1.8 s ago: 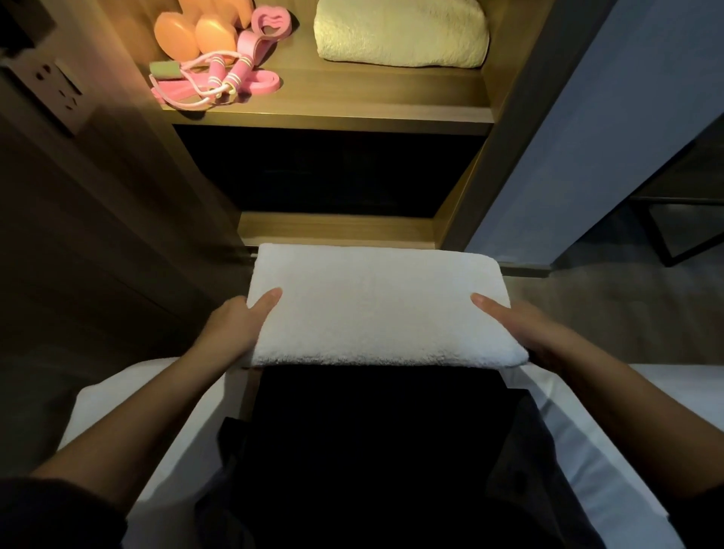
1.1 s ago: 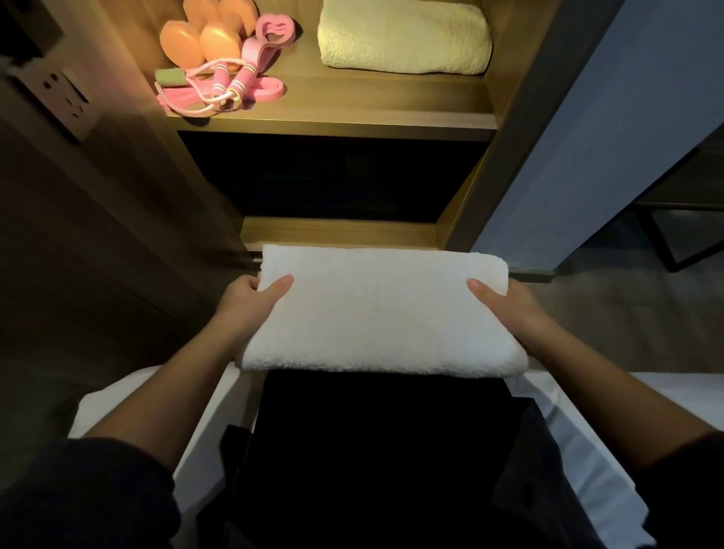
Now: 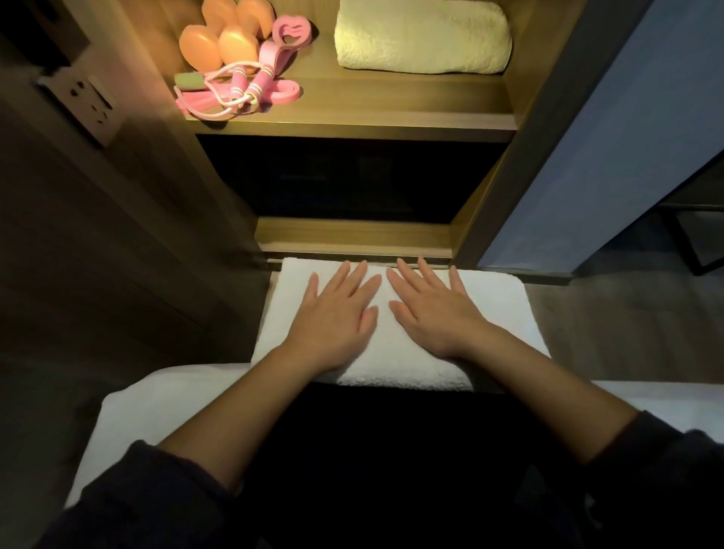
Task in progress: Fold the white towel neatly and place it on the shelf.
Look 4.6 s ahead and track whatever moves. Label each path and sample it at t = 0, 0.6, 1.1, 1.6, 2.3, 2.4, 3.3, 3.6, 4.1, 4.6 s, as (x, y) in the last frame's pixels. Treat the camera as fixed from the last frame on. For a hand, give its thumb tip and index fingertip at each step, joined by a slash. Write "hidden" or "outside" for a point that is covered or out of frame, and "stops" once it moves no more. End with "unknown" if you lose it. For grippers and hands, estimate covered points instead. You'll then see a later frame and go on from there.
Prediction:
white towel: (390, 326) (407, 323) (399, 319) (402, 286) (421, 78) (422, 51) (425, 96) (424, 96) (425, 82) (424, 75)
left hand: (377, 302)/(380, 270) (346, 333)/(340, 287) (357, 363)/(368, 303) (364, 311)/(371, 250) (378, 83)/(376, 42) (380, 52)/(378, 12) (362, 140)/(382, 91) (364, 137)/(380, 92) (380, 124)/(389, 72) (389, 128)/(400, 69)
right hand: (389, 298)/(387, 265) (468, 307)/(475, 277) (427, 379)/(427, 305) (448, 302)/(444, 269) (462, 77)/(466, 50) (462, 47)/(469, 23) (483, 146)/(466, 100) (475, 137)/(457, 89) (465, 130)/(457, 79) (443, 123)/(439, 69)

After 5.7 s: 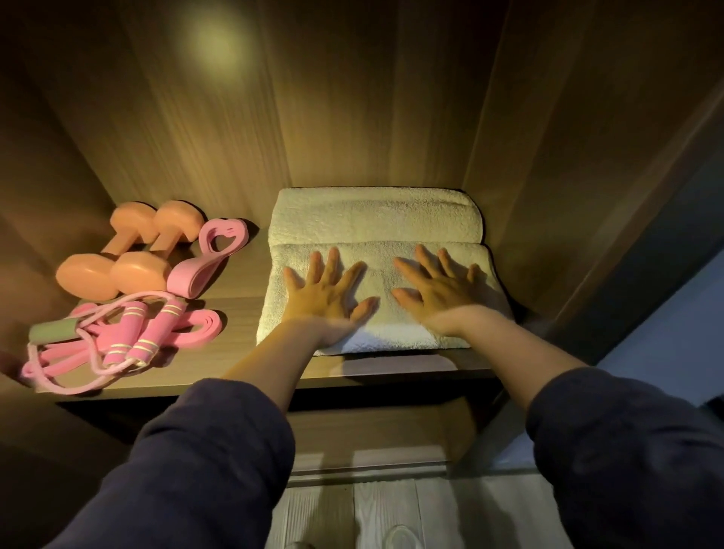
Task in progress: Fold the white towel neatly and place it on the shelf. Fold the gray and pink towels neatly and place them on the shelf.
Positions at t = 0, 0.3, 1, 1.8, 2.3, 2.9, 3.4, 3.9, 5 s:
left hand: (377, 299)/(364, 259) (378, 264)/(352, 227) (363, 254)/(331, 227) (355, 299)/(328, 265) (359, 245)/(337, 215) (652, 268)/(607, 229) outside outside outside
right hand: (394, 287)/(395, 258) (396, 259)/(404, 223) (400, 255)/(419, 224) (407, 301)/(423, 266) (411, 260)/(422, 267) outside outside outside outside

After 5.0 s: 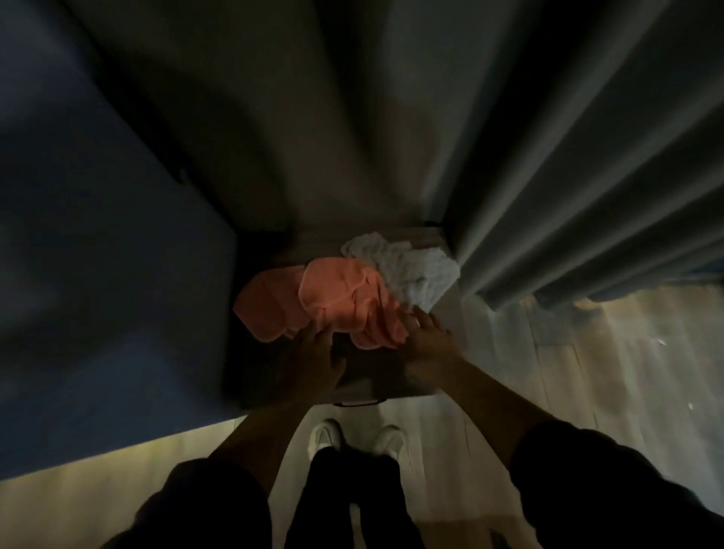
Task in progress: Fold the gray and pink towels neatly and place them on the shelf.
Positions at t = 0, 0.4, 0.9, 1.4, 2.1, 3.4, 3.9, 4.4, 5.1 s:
gray textured towel: (409, 267) (409, 267) (405, 267) (410, 284) (399, 356) outside outside outside outside
pink towel: (328, 300) (328, 300) (324, 302) (349, 307) outside outside outside outside outside
left hand: (344, 353)/(331, 311) (356, 334)/(354, 303) (353, 317)/(354, 308) (358, 295)/(359, 294) (259, 431)/(248, 437) outside outside outside outside
right hand: (393, 342)/(399, 300) (393, 312)/(393, 285) (392, 301)/(394, 290) (406, 287)/(403, 290) (404, 374)/(395, 385) outside outside outside outside

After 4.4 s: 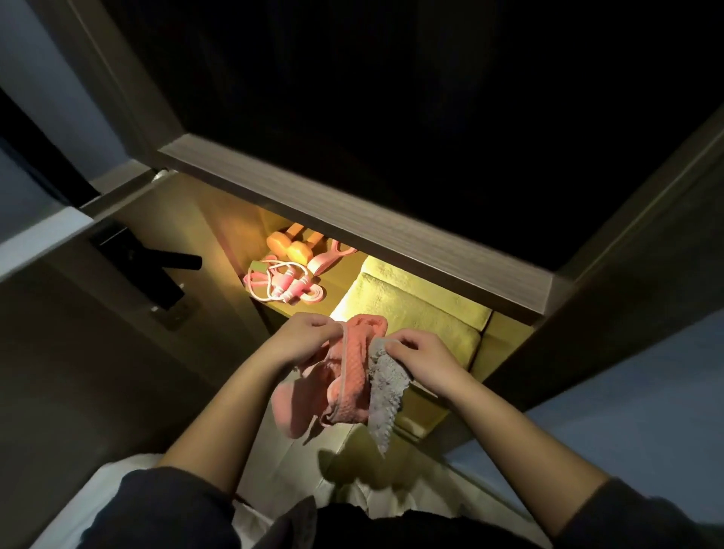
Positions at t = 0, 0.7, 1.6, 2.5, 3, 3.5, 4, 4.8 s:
gray textured towel: (386, 391) (367, 376) (305, 484) (326, 447) (322, 457) (326, 435) (314, 428) (315, 434)
pink towel: (337, 376) (317, 363) outside outside outside stops
left hand: (343, 325)/(342, 343) (332, 329)/(322, 343) (249, 522)/(254, 526) (282, 542)/(281, 537) (294, 490)/(289, 485) (315, 421)/(318, 430) (306, 403)/(305, 393) (265, 377)/(270, 377)
right hand: (384, 342)/(377, 348) (375, 344)/(366, 347) (313, 470)/(294, 479) (345, 437)/(338, 432) (343, 441)/(337, 436) (350, 426)/(345, 421) (332, 430)/(343, 429) (386, 455)/(380, 446)

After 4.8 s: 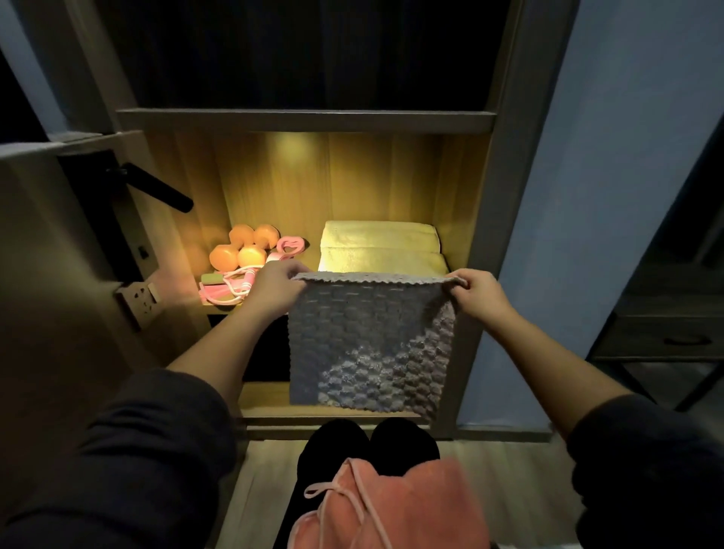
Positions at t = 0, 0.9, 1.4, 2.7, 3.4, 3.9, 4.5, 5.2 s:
gray textured towel: (371, 343) (371, 275) (369, 286) (371, 294) (369, 281) (371, 273) (371, 277) (369, 268)
left hand: (308, 280)/(314, 277) (316, 249)/(321, 250) (360, 265)/(354, 252) (330, 331)/(329, 331) (311, 317)/(324, 304) (322, 249)/(320, 257) (324, 255)/(321, 258) (318, 255)/(321, 252)
right hand: (452, 286)/(442, 289) (426, 252)/(422, 251) (377, 264)/(384, 252) (407, 339)/(409, 337) (433, 313)/(423, 303) (421, 252)/(419, 255) (410, 257)/(411, 256) (423, 265)/(416, 260)

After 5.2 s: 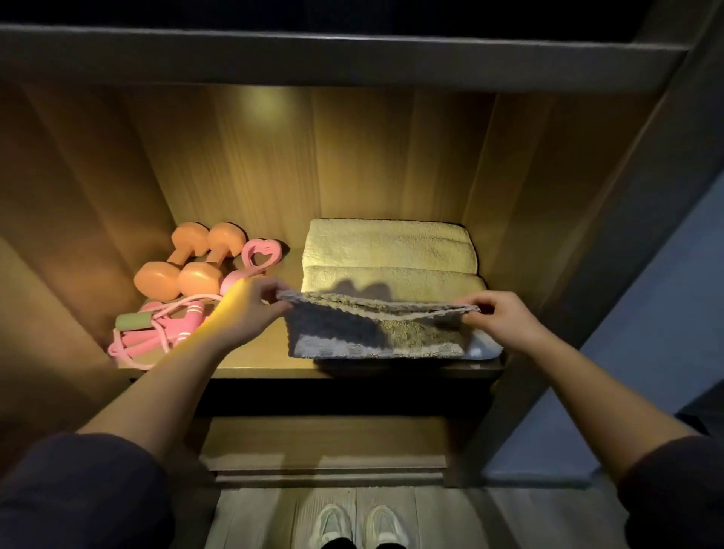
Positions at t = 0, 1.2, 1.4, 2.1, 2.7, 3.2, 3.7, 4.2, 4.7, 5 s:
gray textured towel: (377, 325) (391, 331) (388, 305) (384, 303) (384, 303) (390, 306) (390, 298) (350, 295) (335, 295) (337, 300)
left hand: (291, 304)/(296, 300) (293, 296)/(293, 289) (307, 261)/(303, 269) (380, 299)/(377, 272) (347, 305)/(332, 271) (411, 317)/(405, 284) (382, 287)/(390, 277) (324, 285)/(339, 288) (309, 290)/(321, 295) (323, 290)/(317, 292)
right hand: (464, 318)/(451, 307) (481, 293)/(472, 295) (465, 264)/(459, 273) (393, 297)/(389, 273) (451, 300)/(463, 287) (463, 310)/(468, 318) (428, 274)/(433, 278) (369, 266)/(362, 281) (344, 307)/(350, 276) (346, 332)/(345, 282)

